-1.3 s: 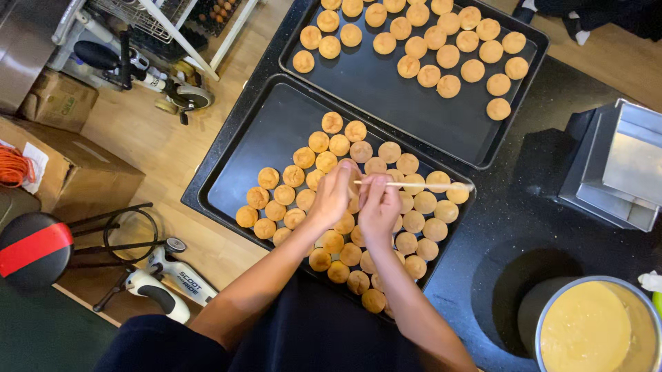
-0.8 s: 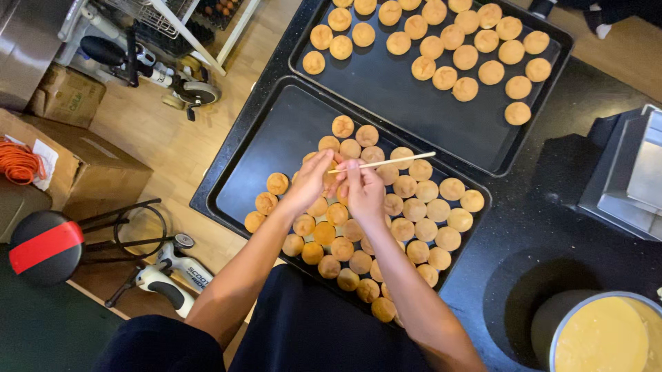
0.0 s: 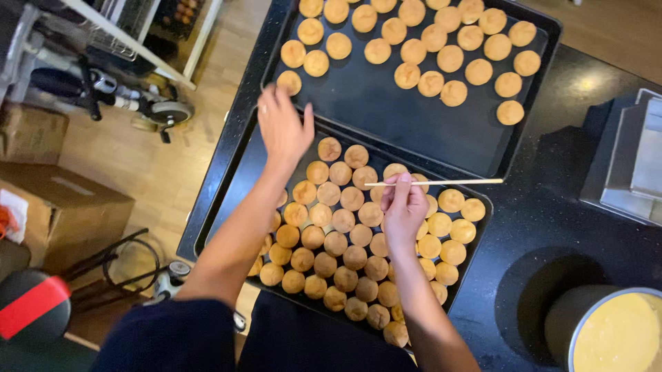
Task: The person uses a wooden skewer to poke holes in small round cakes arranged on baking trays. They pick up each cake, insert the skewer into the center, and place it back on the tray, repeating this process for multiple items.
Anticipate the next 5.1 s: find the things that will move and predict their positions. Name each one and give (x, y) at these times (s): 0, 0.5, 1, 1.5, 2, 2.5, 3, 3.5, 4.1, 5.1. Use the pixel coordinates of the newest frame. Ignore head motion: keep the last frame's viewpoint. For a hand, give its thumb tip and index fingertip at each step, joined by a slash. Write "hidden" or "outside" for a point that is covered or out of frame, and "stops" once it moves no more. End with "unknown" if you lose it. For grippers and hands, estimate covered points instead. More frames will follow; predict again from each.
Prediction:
wooden skewer: (434, 183) (492, 203) (523, 200) (533, 241) (542, 255) (544, 222) (529, 252) (527, 238) (472, 245) (444, 231)
small round golden cake: (317, 63) (354, 108) (414, 181) (431, 211) (437, 227) (441, 232) (440, 236) (442, 241) (424, 218) (321, 172)
small round golden cake: (289, 83) (333, 135) (402, 217) (418, 246) (423, 256) (420, 258) (421, 257) (421, 256) (402, 239) hidden
left hand: (309, 109)/(286, 89) (349, 64)/(333, 51) (390, 156)/(421, 156) (409, 190)/(434, 190) (414, 198)/(438, 196) (412, 199)/(442, 197) (416, 193)/(436, 205) (425, 196)/(428, 207) (393, 180)/(415, 201) (307, 144)/(302, 151)
right hand: (406, 176)/(389, 185) (462, 190)/(440, 196) (461, 184)/(448, 190) (479, 224)/(461, 225) (478, 230)/(461, 232) (489, 210)/(462, 217) (460, 230)/(443, 233) (468, 222)/(447, 225) (431, 244)/(418, 248) (407, 215)/(391, 221)

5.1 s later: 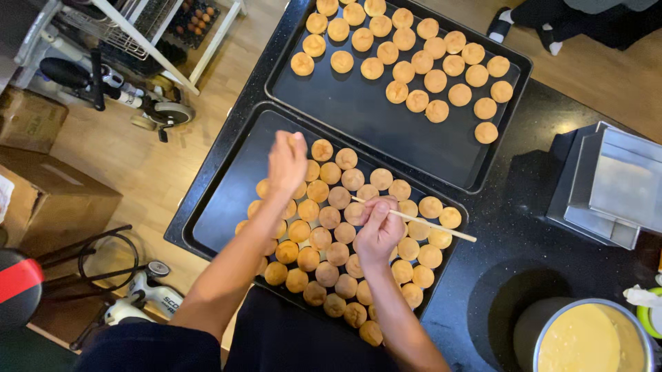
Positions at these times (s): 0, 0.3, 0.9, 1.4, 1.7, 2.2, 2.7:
wooden skewer: (414, 219) (423, 202) (474, 210) (466, 170) (484, 157) (509, 187) (535, 268)
small round golden cake: (307, 151) (288, 141) (288, 146) stops
small round golden cake: (341, 61) (341, 61) (341, 61) (367, 100) (390, 142) (415, 165) (402, 158)
small round golden cake: (302, 64) (302, 64) (333, 98) (360, 127) (376, 182) (399, 202) (393, 191)
left hand: (301, 136)/(295, 143) (310, 145)/(285, 134) (365, 71)/(344, 41) (357, 79)/(373, 86) (377, 115)/(405, 126) (402, 144)/(424, 151) (391, 139)/(413, 150)
right hand: (382, 201)/(367, 207) (391, 186)/(376, 191) (446, 191)/(425, 194) (433, 154)/(416, 159) (428, 143)/(415, 148) (456, 163)/(435, 169) (469, 213)/(452, 214)

